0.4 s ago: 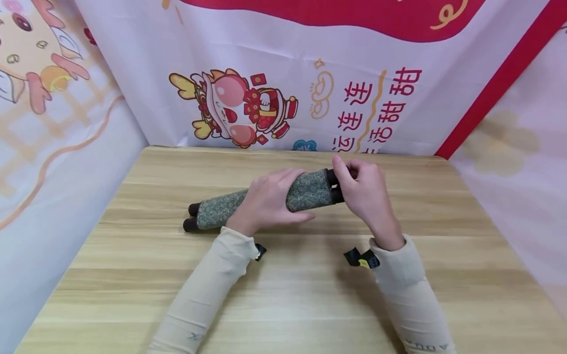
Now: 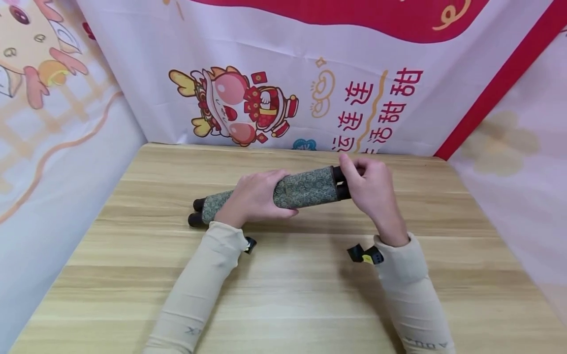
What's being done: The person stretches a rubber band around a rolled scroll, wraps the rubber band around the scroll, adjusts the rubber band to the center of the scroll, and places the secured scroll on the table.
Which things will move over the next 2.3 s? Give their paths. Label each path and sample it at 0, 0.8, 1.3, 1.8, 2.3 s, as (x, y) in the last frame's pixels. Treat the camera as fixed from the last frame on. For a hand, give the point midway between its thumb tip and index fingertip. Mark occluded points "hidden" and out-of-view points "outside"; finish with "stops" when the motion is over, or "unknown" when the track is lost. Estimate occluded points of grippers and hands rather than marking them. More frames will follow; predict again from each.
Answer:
rolled green patterned scroll: (275, 198) (277, 197) (283, 193) (285, 193) (288, 192)
right hand: (337, 167) (341, 165) (346, 163) (349, 162) (351, 165)

